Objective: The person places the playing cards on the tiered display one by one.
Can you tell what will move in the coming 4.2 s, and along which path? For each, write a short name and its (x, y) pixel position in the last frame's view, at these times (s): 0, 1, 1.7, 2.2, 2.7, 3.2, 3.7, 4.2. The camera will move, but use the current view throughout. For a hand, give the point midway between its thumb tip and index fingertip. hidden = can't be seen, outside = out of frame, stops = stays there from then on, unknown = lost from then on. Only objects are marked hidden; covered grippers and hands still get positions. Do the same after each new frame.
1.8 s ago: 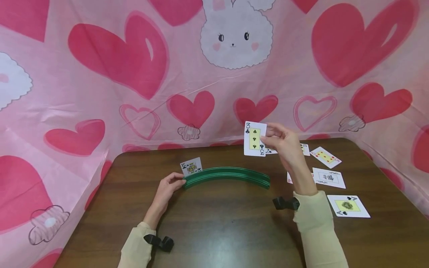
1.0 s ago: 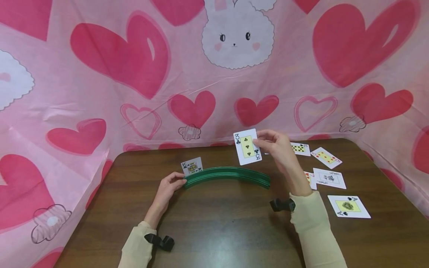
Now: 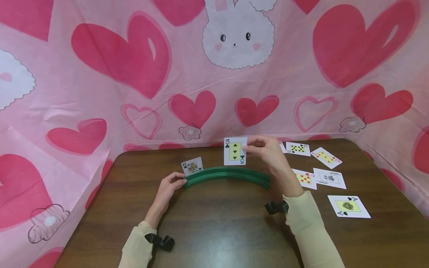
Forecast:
three of clubs playing card: (235, 151) (222, 158) (213, 162) (208, 161) (204, 164) (199, 165) (197, 169) (196, 172)
right hand: (245, 146) (231, 153) (222, 159) (216, 157) (212, 159) (206, 159) (203, 164) (202, 167)

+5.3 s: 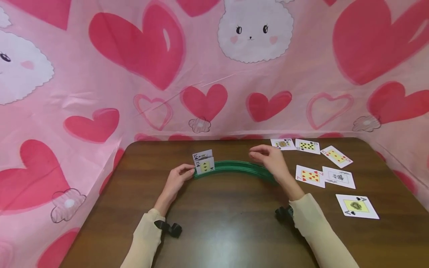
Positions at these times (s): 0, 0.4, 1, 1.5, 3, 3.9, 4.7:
black-and-white joker playing card: (339, 177) (339, 177) (339, 177) (339, 177) (339, 178) (345, 183) (351, 174)
right hand: (252, 152) (303, 155) (337, 159) (342, 160) (341, 173) (349, 183) (352, 170)

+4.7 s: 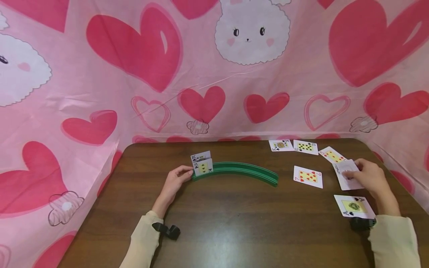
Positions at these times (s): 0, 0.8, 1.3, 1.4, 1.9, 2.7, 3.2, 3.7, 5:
black-and-white joker playing card: (348, 175) (348, 167) (343, 169) (341, 169) (339, 169) (338, 169) (342, 163) (344, 162) (343, 158)
right hand: (350, 171) (351, 159) (346, 160) (345, 162) (344, 163) (344, 164) (350, 156) stops

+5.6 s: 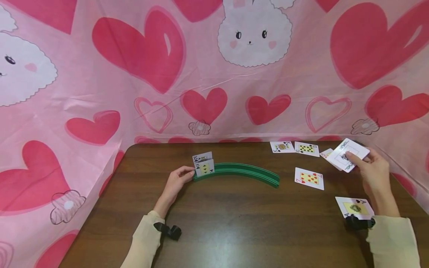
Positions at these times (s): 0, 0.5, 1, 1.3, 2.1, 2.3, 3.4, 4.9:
black-and-white joker playing card: (347, 155) (337, 147) (326, 138) (316, 137) (284, 137) (279, 138) (257, 144) (237, 148)

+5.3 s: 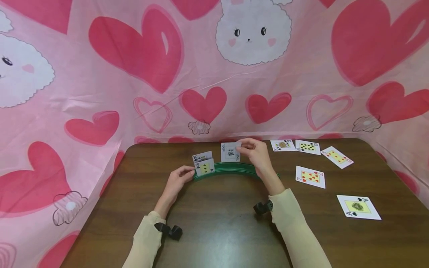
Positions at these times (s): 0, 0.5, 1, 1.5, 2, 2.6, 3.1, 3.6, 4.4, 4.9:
black-and-white joker playing card: (231, 152) (226, 154) (224, 156) stops
ace of spades playing card: (359, 207) (359, 207) (359, 207) (359, 207) (359, 207) (359, 207) (359, 207) (359, 207) (352, 195) (355, 189)
right hand: (237, 145) (232, 149) (230, 151) (230, 152) (230, 153) (271, 150) (305, 161) unknown

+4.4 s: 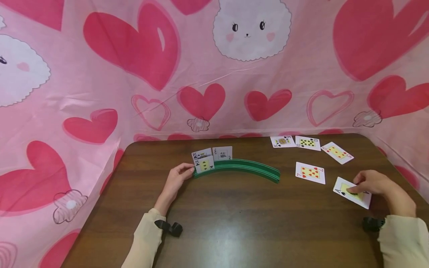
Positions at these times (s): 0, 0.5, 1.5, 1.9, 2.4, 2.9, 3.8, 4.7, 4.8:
ace of spades playing card: (353, 193) (356, 186) (354, 160) (350, 155) (348, 152) (348, 150) (333, 144) (324, 136) (325, 135)
right hand: (356, 188) (363, 184) (363, 152) (364, 151) (361, 144) (362, 147) (343, 136) (335, 127) (335, 127)

